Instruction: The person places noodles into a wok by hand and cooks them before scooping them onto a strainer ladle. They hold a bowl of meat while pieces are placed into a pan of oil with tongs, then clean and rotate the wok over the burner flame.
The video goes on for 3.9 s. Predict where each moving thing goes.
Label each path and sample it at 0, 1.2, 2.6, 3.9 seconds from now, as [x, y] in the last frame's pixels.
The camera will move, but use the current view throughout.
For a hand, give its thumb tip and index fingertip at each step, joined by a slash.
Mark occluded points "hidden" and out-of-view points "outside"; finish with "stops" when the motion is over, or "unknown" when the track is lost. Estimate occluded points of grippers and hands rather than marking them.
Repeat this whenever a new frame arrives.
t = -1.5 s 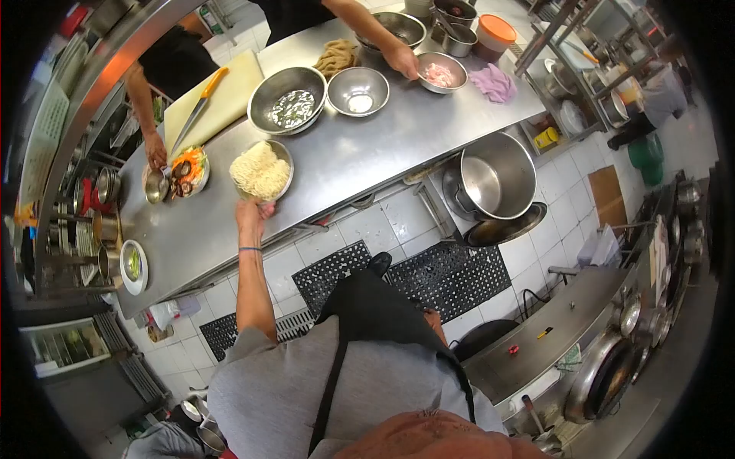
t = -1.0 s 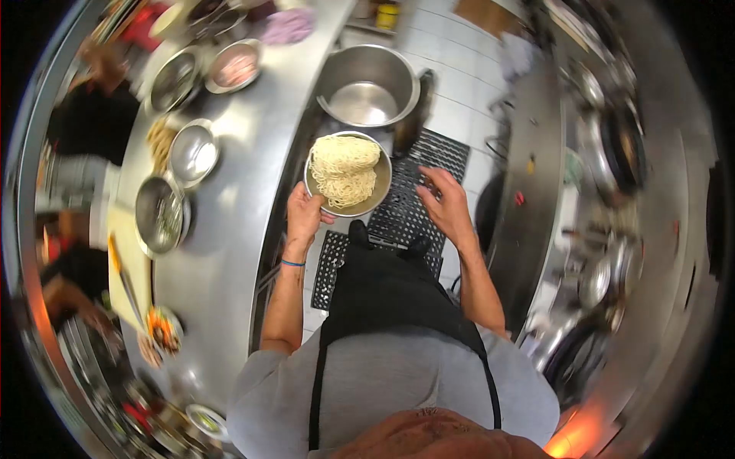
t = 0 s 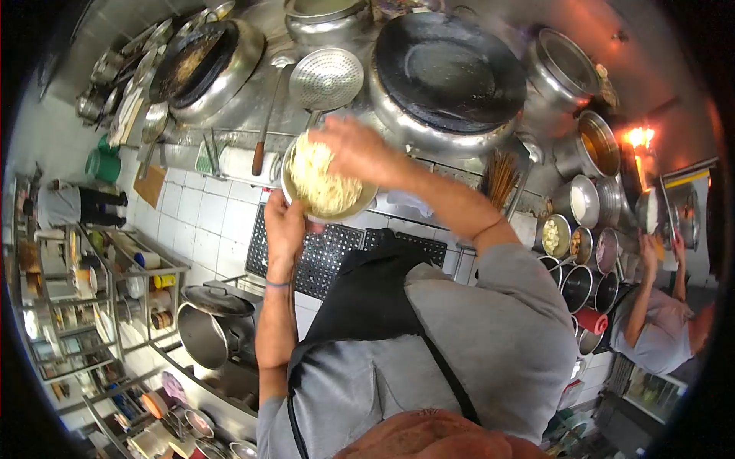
steel noodle bowl: [330, 176] [382, 43] [387, 29] [460, 3]
pale yellow noodles: [325, 174] [454, 50] [450, 48] [471, 55]
left hand: [303, 199]/[305, 190] [354, 47]/[355, 46] [364, 33]/[361, 29] [443, 0]/outside
right hand: [333, 166]/[313, 138] [467, 29]/[463, 21] [445, 6]/outside [507, 63]/[502, 55]

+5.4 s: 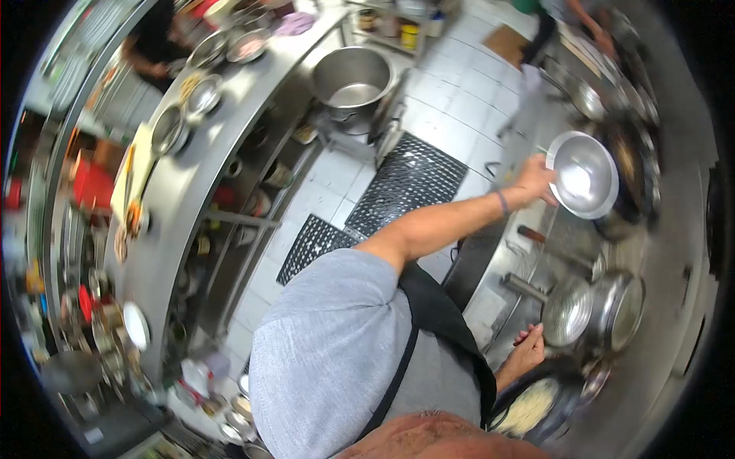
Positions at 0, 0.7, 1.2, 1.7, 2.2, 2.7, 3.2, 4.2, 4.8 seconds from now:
steel noodle bowl: [582, 174] [142, 239] [100, 300] [100, 300] [100, 300] hidden hidden hidden hidden
long-handled steel wok ladle: [393, 425] [393, 425] [393, 425] [393, 425] [393, 425] [393, 425] [422, 444] [479, 442] [494, 434]
left hand: [555, 173]/[553, 166] [178, 239]/[178, 242] [189, 241]/[190, 240] [407, 253]/[413, 242] [379, 264]/[380, 257] [403, 267]/[407, 258] [430, 273]/[436, 269] [427, 252]/[431, 248] [416, 239]/[417, 236]
right hand: [539, 326]/[528, 326] [474, 227]/[475, 241] [471, 238]/[474, 251] [452, 276]/[452, 287] [431, 290]/[442, 270] [458, 312]/[471, 300] [417, 428]/[425, 440] [435, 451]/[439, 457] [473, 440]/[476, 445]

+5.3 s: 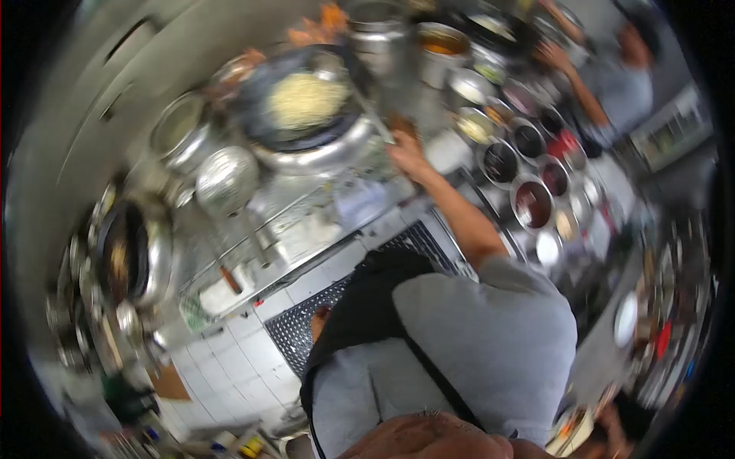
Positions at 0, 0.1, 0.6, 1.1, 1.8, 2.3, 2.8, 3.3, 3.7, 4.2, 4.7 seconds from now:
long-handled steel wok ladle: [362, 101] [384, 102] [537, 180] [533, 180] [544, 158] [381, 93] [339, 98] [325, 86] [349, 89] stops
left hand: [329, 311]/[329, 310] [329, 305]/[329, 302] [336, 293]/[334, 286] [328, 298]/[325, 291] [341, 299]/[337, 292] [339, 306]/[333, 302] [342, 322]/[338, 321] [363, 316]/[362, 314] [379, 352]/[357, 292] [346, 458]/[342, 437] outside/[360, 451]
right hand: [388, 146]/[388, 139] [401, 150]/[401, 143] [517, 213]/[514, 218] [523, 202]/[521, 205] [541, 199]/[539, 203] [400, 136]/[398, 132] [366, 120]/[358, 106] [318, 127]/[319, 126] [298, 288]/[291, 293] [306, 347]/[303, 348] [329, 418]/[328, 417]

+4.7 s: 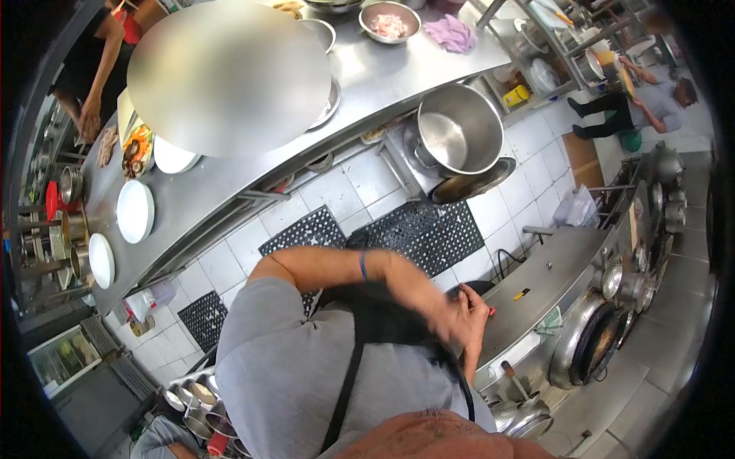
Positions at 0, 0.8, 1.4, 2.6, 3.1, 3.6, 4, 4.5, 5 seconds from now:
steel meat bowl: [389, 22] [415, 48] [579, 232] [592, 358] [572, 403] [555, 389] [562, 381] [559, 383] [561, 392]
raw pink meat pieces: [389, 25] [417, 50] [580, 236] [594, 355] [574, 401] [558, 387] [564, 379] [562, 381] [564, 390]
metal tongs: [549, 321] [547, 325] [545, 328] [565, 390] [520, 427] outside [556, 452] [574, 439] [573, 446]
steel swivel faucet spout: hidden hidden hidden hidden hidden hidden [571, 446] [585, 434] [586, 443]
left hand: [440, 327]/[451, 341] [411, 68]/[414, 60] [572, 218]/[571, 215] [593, 342]/[593, 340] [579, 387]/[580, 387] [562, 373]/[565, 370] [566, 366]/[567, 365] [565, 367]/[565, 366] [567, 376]/[568, 375]
right hand: [462, 294]/[462, 288] [511, 302]/[509, 298] [548, 322]/[548, 329] [569, 398]/[564, 402] [523, 433]/[518, 434] outside [558, 454]/[554, 457] [574, 442]/[569, 446] [573, 448]/[568, 451]

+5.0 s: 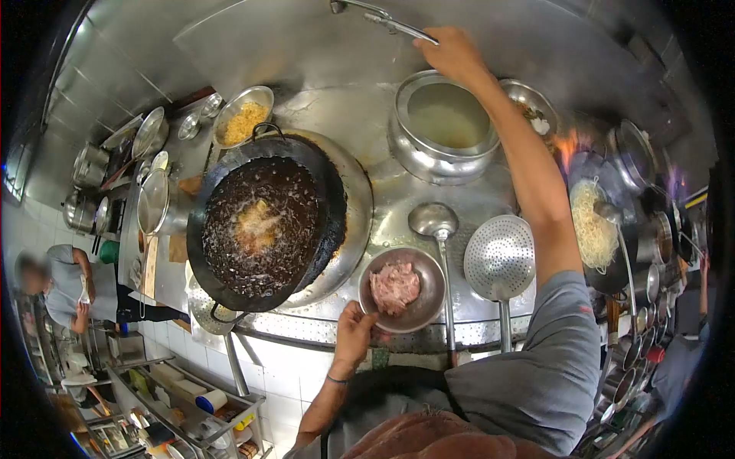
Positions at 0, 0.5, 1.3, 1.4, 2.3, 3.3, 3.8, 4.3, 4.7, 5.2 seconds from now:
steel meat bowl: [402, 289] [411, 94] [396, 70] [395, 70] [408, 61] [408, 299] [354, 344] [348, 358] stops
raw pink meat pieces: [394, 287] [405, 103] [393, 80] [391, 79] [404, 69] [399, 308] [358, 362] [342, 356] [342, 371] [327, 375]
metal tongs: [400, 28] [506, 185] [410, 18] [421, 18] [473, 36] [413, 284] [383, 339] [372, 334] [367, 344] [388, 361]
left hand: [376, 311]/[372, 312] [385, 114]/[388, 111] [381, 84]/[382, 82] [380, 84]/[381, 82] [389, 76]/[389, 73] [384, 297]/[386, 288] [355, 329]/[357, 322] [349, 339]/[351, 328] stops
right hand: [421, 40]/[430, 40] [521, 216]/[523, 205] [431, 28]/[435, 23] [440, 31]/[445, 28] [487, 57]/[494, 56] [449, 298]/[439, 281] [414, 344]/[409, 333] [393, 348]/[391, 335] [391, 360]/[390, 347] [408, 380]/[412, 362]

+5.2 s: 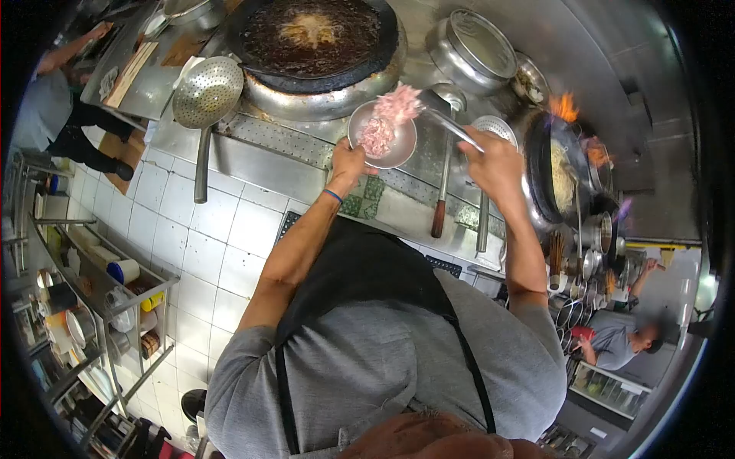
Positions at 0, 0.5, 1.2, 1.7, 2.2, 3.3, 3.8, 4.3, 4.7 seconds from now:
steel meat bowl: [382, 134] [397, 136] [393, 137] [387, 133] [386, 133] [390, 144] [395, 150] stops
raw pink meat pieces: [388, 118] [389, 139] [388, 141] [381, 139] [381, 137] [387, 148] [391, 154] stops
metal tongs: [448, 124] [414, 134] [447, 137] [436, 136] [419, 152] [447, 142] [446, 150] [448, 145] [443, 158]
perforated steel strainer ladle: [208, 93] [208, 93] [208, 93] [208, 93] [208, 93] [208, 93] [206, 91] [239, 16] [281, 28]
left hand: [362, 146]/[366, 141] [371, 144]/[374, 139] [367, 143]/[371, 139] [361, 144]/[366, 138] [361, 142]/[366, 137] [367, 152]/[364, 151] [216, 159]/[215, 161] [191, 114]/[179, 89] [211, 66]/[226, 40]
right hand: [463, 145]/[466, 133] [439, 154]/[440, 144] [466, 158]/[471, 150] [466, 159]/[467, 147] [446, 168]/[448, 152] [463, 164]/[470, 152] [462, 174]/[469, 164] [462, 173]/[470, 160] [454, 187]/[463, 174]

